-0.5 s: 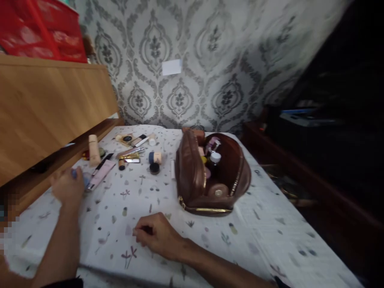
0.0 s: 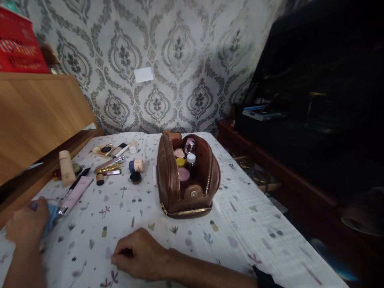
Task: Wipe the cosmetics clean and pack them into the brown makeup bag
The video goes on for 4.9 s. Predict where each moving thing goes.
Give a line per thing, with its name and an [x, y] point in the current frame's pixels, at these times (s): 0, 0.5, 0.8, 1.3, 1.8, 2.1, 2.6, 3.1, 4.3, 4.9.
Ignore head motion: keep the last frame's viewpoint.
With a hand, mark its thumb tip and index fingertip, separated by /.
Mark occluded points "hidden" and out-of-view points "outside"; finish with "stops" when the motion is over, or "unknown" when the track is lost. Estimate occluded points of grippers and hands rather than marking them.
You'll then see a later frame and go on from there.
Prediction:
blue cloth: [50, 210] [54, 219] [112, 228] [112, 225] [129, 208] [127, 197] [127, 198] [127, 192] [126, 205] [124, 200]
round pink powder jar: hidden [56, 200] [128, 213] [126, 210] [131, 214] [127, 215] [125, 223] [131, 213] [135, 210] [129, 217]
right hand: [115, 262]/[112, 267] [116, 252]/[115, 258] [128, 227]/[125, 204] [133, 221]/[129, 202] [131, 225]/[132, 196] [129, 230]/[132, 195] [119, 246]/[126, 205] [121, 233]/[134, 192] [118, 237]/[129, 192] [125, 227]/[127, 203]

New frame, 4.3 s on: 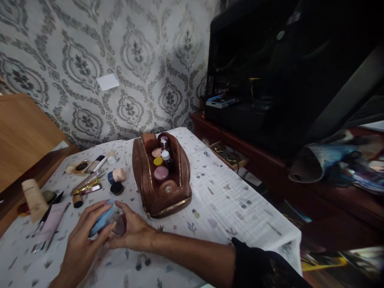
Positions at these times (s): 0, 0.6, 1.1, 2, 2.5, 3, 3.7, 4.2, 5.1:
blue cloth: [103, 220] [100, 216] [102, 224] [92, 223] [98, 228] [103, 237] [97, 234] stops
round pink powder jar: [117, 222] [108, 232] [116, 225] [110, 215] [112, 220] [115, 224] [114, 220] [113, 218] [109, 219]
left hand: [110, 221]/[111, 206] [114, 235]/[103, 204] [113, 223]/[108, 208] [100, 222]/[106, 197] [104, 222]/[112, 204] [102, 215]/[116, 204] [99, 221]/[111, 207] [95, 220]/[112, 205] [104, 228]/[109, 205]
right hand: [99, 257]/[109, 206] [101, 244]/[107, 218] [114, 213]/[110, 228] [99, 239]/[115, 203] [97, 247]/[113, 209] [112, 245]/[113, 210] [103, 242]/[116, 206] [113, 238]/[115, 203] [99, 233]/[113, 212]

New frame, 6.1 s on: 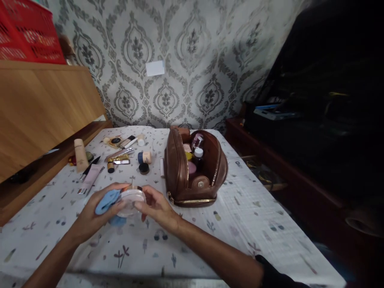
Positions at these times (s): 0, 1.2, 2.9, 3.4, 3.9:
blue cloth: [109, 203] [146, 164] [176, 175] stops
round pink powder jar: [131, 202] [171, 175] hidden hidden hidden
left hand: [124, 200]/[129, 187] [157, 156]/[158, 154] [177, 193]/[193, 191] [176, 191]/[193, 190] [173, 190]/[192, 192]
right hand: [135, 204]/[137, 198] [181, 182]/[170, 162] [197, 188]/[187, 178] unknown

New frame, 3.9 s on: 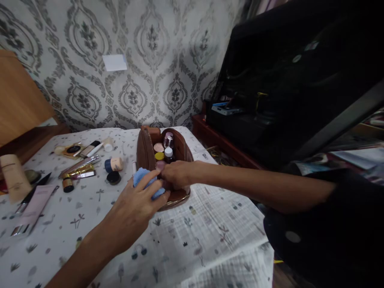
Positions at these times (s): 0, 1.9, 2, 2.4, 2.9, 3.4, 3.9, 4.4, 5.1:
blue cloth: [148, 182] hidden hidden [81, 229] [73, 183] [72, 186] [72, 187] [74, 186] [80, 188]
right hand: [170, 186]/[165, 181] [80, 219]/[81, 225] [85, 216]/[84, 222] [95, 208]/[101, 215] [98, 212]/[98, 220] [98, 217]/[95, 223] [96, 235]/[99, 232] unknown

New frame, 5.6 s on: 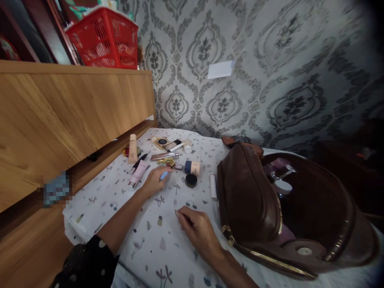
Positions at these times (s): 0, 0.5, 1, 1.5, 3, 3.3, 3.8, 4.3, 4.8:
blue cloth: [163, 175] [134, 172] [142, 177] [164, 191] [171, 184] [165, 176] [182, 195] [182, 197] [178, 185]
pink tube with silver cap: [139, 173] [142, 170] [147, 169] [176, 188] [181, 198] [177, 195] [186, 203] [191, 199] [186, 196]
left hand: [166, 173]/[171, 173] [135, 161]/[135, 163] [151, 171]/[145, 166] [178, 179]/[172, 172] [177, 184]/[176, 184] [169, 175]/[168, 173] [191, 194]/[186, 197] [190, 193]/[187, 193] [185, 185]/[182, 188]
right hand: [178, 212]/[183, 226] [178, 212]/[184, 226] [178, 211]/[178, 219] [179, 207]/[180, 193] [186, 208]/[186, 202] [187, 211]/[185, 198] [187, 208]/[189, 204] [190, 202]/[190, 194] [189, 200]/[190, 196]

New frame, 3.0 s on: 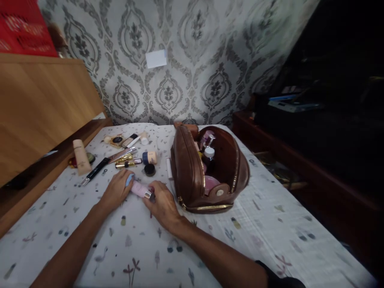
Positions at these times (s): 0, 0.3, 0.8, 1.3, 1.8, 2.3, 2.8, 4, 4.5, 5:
blue cloth: [129, 181] [121, 175] [140, 187] [139, 189] [134, 179] [135, 185] [129, 185] [126, 184] [116, 188] [113, 186]
pink tube with silver cap: [140, 190] [136, 188] [145, 192] [147, 188] [141, 187] [143, 187] [138, 186] [140, 186] [142, 226] [134, 193]
left hand: [134, 178]/[135, 178] [124, 172]/[125, 171] [147, 183]/[145, 187] [145, 183]/[145, 184] [140, 176]/[140, 180] [143, 191]/[142, 176] [135, 188]/[135, 185] [134, 180]/[139, 179] [132, 181]/[129, 192] unknown
right hand: [147, 197]/[146, 192] [148, 199]/[144, 189] [147, 196]/[148, 192] [146, 191]/[147, 183] [144, 189]/[146, 185] [147, 184]/[151, 188] [145, 192]/[141, 187] [137, 195]/[136, 179] [131, 223]/[128, 214] [140, 193]/[137, 190]

